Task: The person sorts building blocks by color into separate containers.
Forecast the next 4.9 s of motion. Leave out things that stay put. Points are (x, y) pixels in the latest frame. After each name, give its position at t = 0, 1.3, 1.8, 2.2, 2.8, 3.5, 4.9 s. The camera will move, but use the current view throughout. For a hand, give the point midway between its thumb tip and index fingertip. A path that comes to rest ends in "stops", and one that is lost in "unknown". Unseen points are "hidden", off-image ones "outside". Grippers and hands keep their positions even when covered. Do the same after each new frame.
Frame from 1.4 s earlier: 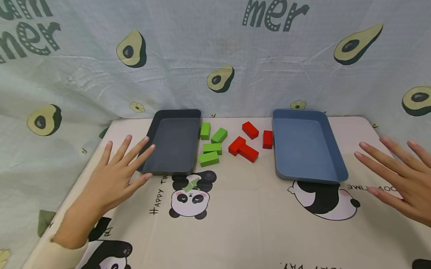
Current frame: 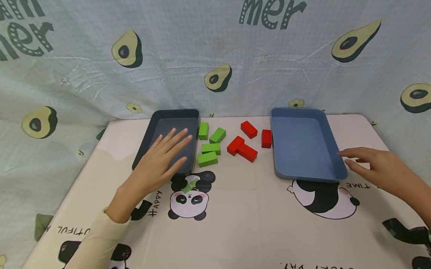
right hand: (340, 160) (331, 153) stops

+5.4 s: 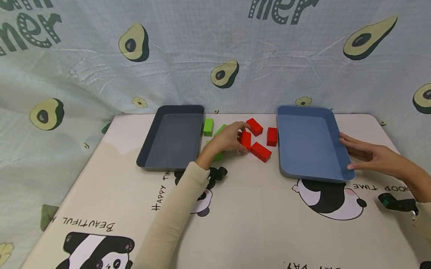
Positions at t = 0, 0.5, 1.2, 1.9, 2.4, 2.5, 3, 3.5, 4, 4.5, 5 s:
red block: (246, 140) (244, 139) (245, 138) (252, 136) (256, 136) (256, 136) (260, 136) (264, 138) (271, 140) (276, 140) (282, 142)
left hand: (246, 140) (244, 140) (245, 137) (251, 136) (255, 137) (256, 137) (259, 136) (264, 138) (271, 140) (276, 140) (281, 143)

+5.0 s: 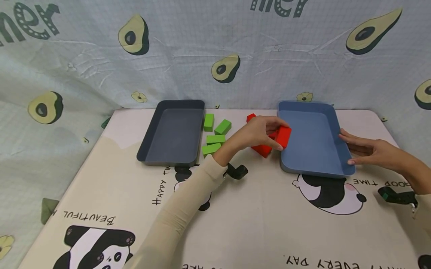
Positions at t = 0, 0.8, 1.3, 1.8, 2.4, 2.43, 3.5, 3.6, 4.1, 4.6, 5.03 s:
red block: (284, 137) (290, 140) (292, 140) (296, 141) (300, 141) (300, 141) (312, 139) (312, 138) (316, 137) (322, 135) (321, 136)
left hand: (283, 139) (289, 141) (291, 141) (296, 143) (300, 142) (300, 141) (311, 139) (312, 139) (316, 137) (322, 135) (320, 135)

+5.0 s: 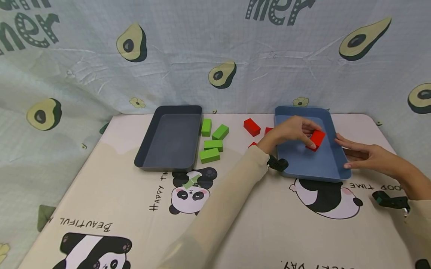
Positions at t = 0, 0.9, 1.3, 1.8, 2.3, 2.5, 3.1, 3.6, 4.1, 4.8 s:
red block: (317, 140) (327, 143) (322, 145) (318, 147) stops
red block: (253, 145) (253, 145) (253, 145) (253, 145) (253, 145) (253, 145) (253, 145) (253, 145) (264, 150) (260, 152)
left hand: (315, 139) (325, 144) (321, 144) (319, 144) (294, 134) (278, 134) (259, 142) (257, 146) (259, 147) (257, 150)

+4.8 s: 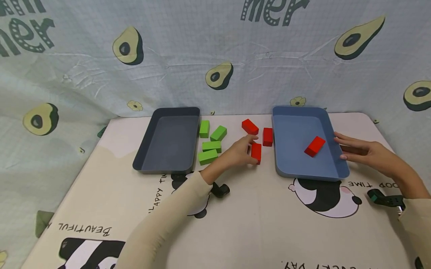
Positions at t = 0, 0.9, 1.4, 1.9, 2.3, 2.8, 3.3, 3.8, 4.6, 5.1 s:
red block: (256, 153) (254, 154) (255, 154) (254, 154) (253, 153) (255, 150) (261, 151) (265, 151) (262, 145) (263, 144)
left hand: (256, 150) (254, 153) (255, 154) (255, 153) (254, 154) (256, 151) (263, 152) (267, 152) (262, 145) (263, 144)

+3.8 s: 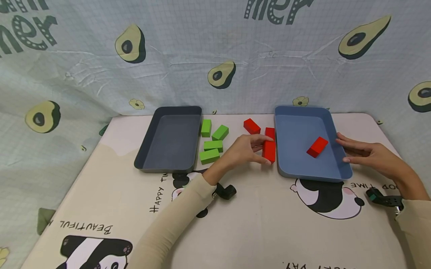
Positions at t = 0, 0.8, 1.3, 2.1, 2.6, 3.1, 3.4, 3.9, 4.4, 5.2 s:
red block: (269, 151) (266, 145) (267, 144) (274, 142) (282, 146) (286, 147) (289, 148) (297, 150) (302, 151) (302, 148)
left hand: (269, 152) (264, 145) (265, 144) (274, 143) (281, 146) (286, 148) (289, 148) (297, 150) (303, 151) (303, 149)

